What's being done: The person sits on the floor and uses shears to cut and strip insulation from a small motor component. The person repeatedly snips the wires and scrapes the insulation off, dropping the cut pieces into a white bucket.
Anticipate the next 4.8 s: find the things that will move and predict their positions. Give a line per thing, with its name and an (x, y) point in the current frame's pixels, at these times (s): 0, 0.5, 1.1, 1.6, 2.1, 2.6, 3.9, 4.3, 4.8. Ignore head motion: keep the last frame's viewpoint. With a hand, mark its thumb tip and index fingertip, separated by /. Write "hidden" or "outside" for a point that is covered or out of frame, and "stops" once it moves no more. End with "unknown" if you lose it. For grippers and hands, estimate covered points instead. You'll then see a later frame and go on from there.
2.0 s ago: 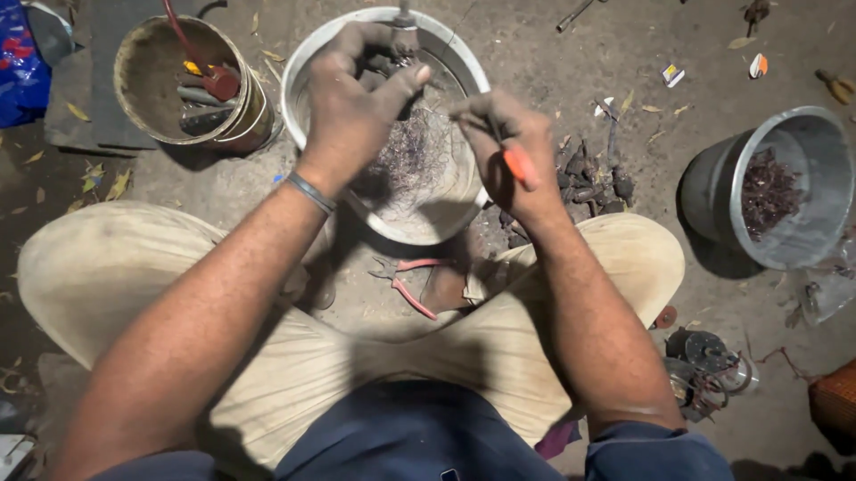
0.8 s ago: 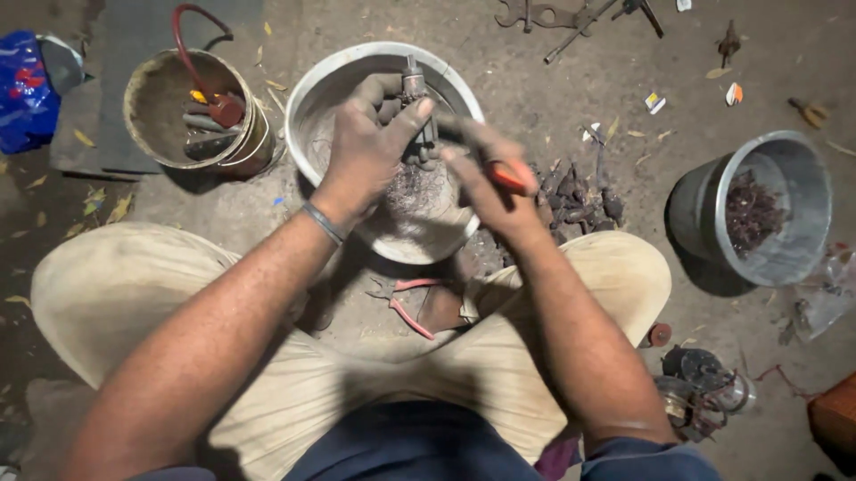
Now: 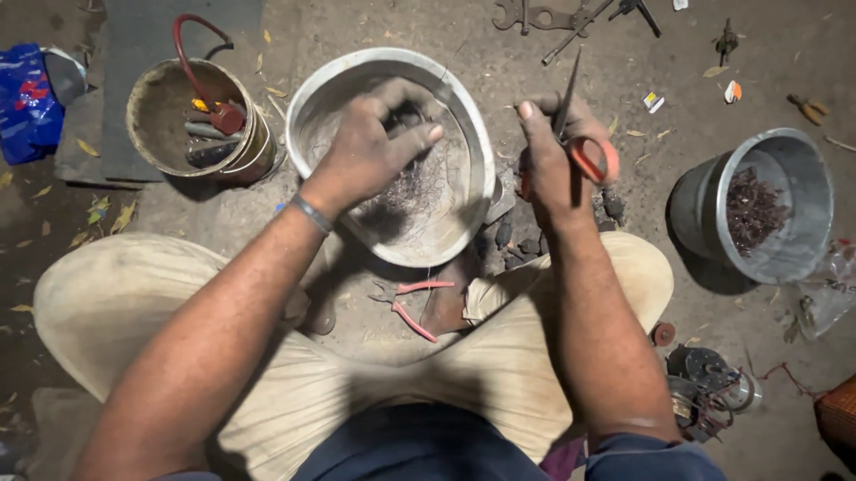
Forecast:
small metal motor armature: (405, 120) (358, 93) (290, 57) (356, 84) (399, 84) (434, 117) (427, 124) stops
orange-handled shears: (567, 134) (527, 157) (632, 144) (485, 134) (569, 144) (549, 176) (520, 191) (529, 179) (550, 173)
left hand: (438, 129)/(429, 109) (324, 50)/(347, 56) (297, 30)/(283, 71) (347, 58)/(350, 59) (407, 118)/(404, 62) (450, 158)/(434, 102) (454, 164)/(424, 101) (450, 158)/(438, 104) (456, 161)/(430, 105)
right hand: (526, 111)/(530, 111) (482, 127)/(491, 126) (607, 107)/(615, 120) (467, 133)/(471, 124) (521, 129)/(525, 109) (504, 162)/(511, 153) (480, 172)/(485, 155) (492, 160)/(492, 145) (526, 154)/(517, 144)

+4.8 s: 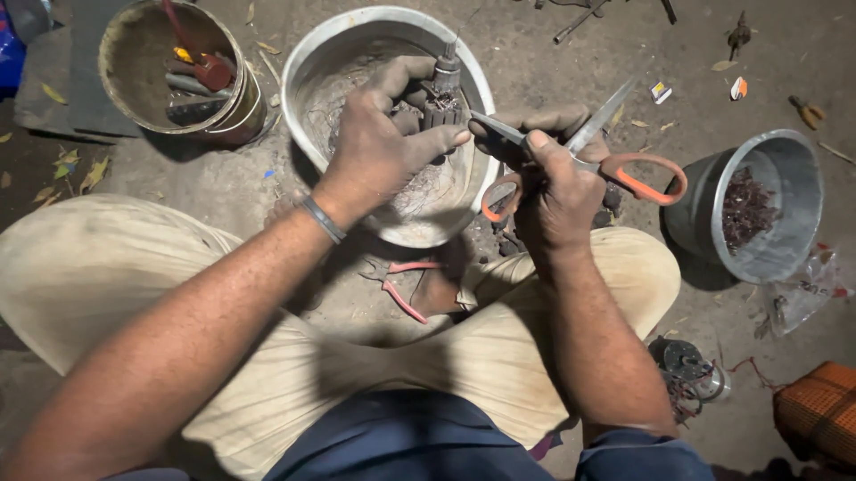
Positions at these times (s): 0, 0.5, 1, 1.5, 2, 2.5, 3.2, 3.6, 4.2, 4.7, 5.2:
small metal motor armature: (443, 96) (450, 102) (454, 108) (460, 121) (468, 128) (459, 112) (458, 130) (402, 97) (430, 111) (448, 131) (452, 129)
orange-handled shears: (564, 158) (553, 153) (552, 143) (552, 138) (554, 141) (556, 133) (508, 123) (511, 131) (563, 130) (609, 131) (539, 131)
left hand: (464, 138)/(441, 74) (456, 130)/(446, 69) (459, 140)/(451, 77) (449, 130)/(457, 87) (458, 141)/(472, 102) (451, 123)/(454, 87) (459, 150)/(464, 108) (412, 80)/(418, 73) (435, 93)/(442, 97) (468, 135)/(465, 101) (450, 153)/(459, 103)
right hand: (541, 136)/(532, 124) (531, 132)/(523, 123) (527, 132)/(521, 121) (535, 124)/(520, 118) (538, 124)/(524, 118) (520, 129)/(505, 120) (482, 140)/(479, 124) (491, 148)/(492, 143) (528, 133)/(531, 128) (577, 107)/(580, 105) (489, 126)/(489, 110)

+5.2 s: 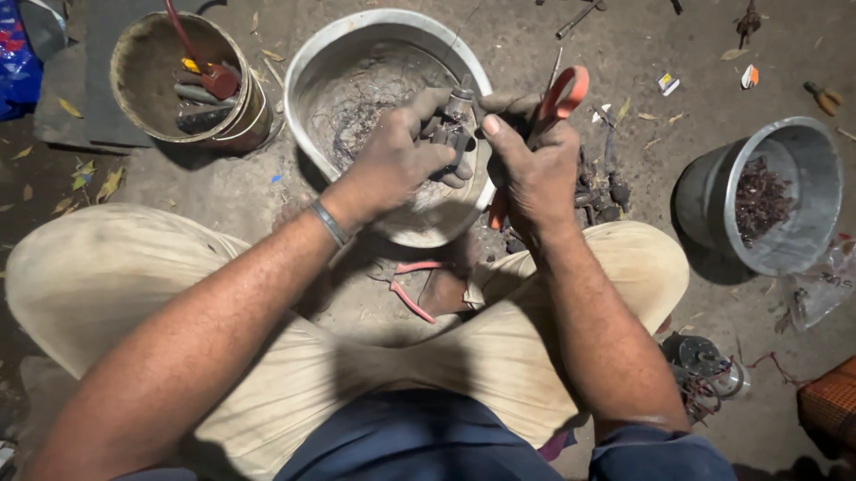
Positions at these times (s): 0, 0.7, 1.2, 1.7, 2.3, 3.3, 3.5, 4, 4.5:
small metal motor armature: (453, 127) (403, 69) (409, 80) (407, 78) (424, 95) (442, 134) (436, 120) (454, 121) (441, 98)
orange-handled shears: (540, 126) (550, 136) (521, 137) (484, 149) (573, 133) (524, 129) (521, 134) (543, 127) (561, 123)
left hand: (451, 151)/(459, 101) (419, 76)/(401, 52) (422, 85)/(418, 57) (425, 88)/(411, 40) (429, 112)/(435, 75) (463, 152)/(444, 105) (455, 142)/(431, 96) (446, 135)/(442, 95) (439, 97)/(432, 73)
right hand: (490, 123)/(490, 107) (500, 134)/(502, 124) (464, 142)/(473, 112) (437, 161)/(443, 144) (519, 121)/(520, 103) (478, 125)/(482, 116) (474, 136)/(477, 126) (495, 126)/(488, 121) (524, 110)/(513, 100)

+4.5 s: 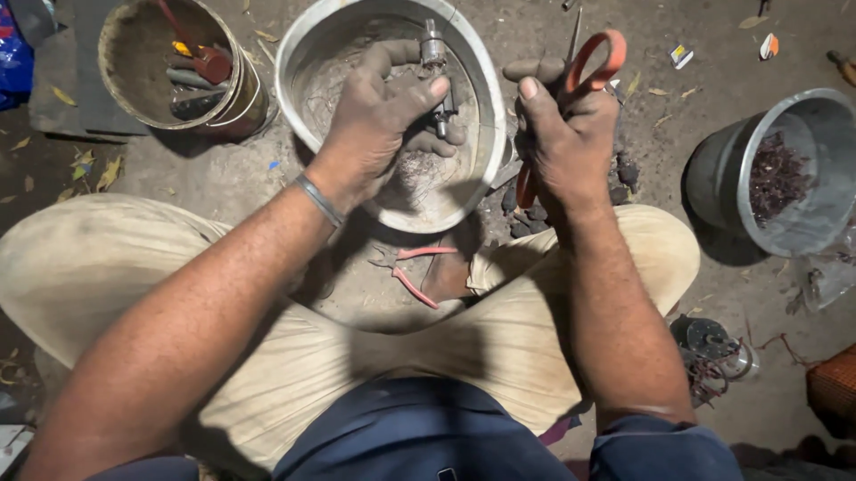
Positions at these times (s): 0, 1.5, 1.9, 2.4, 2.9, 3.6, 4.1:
small metal motor armature: (437, 77) (480, 72) (430, 67) (423, 81) (412, 79) (450, 121) (431, 110)
orange-handled shears: (564, 102) (575, 88) (554, 124) (577, 112) (509, 125) (558, 112) (536, 130)
left hand: (435, 76)/(428, 50) (493, 98)/(491, 35) (431, 86)/(431, 52) (425, 69)/(441, 61) (419, 70)/(433, 61) (469, 136)/(464, 80) (453, 119)/(426, 73)
right hand: (525, 88)/(513, 77) (525, 79)/(548, 76) (506, 111)/(508, 102) (543, 78)/(535, 74) (456, 120)/(458, 101) (517, 90)/(523, 83) (487, 119)/(493, 110)

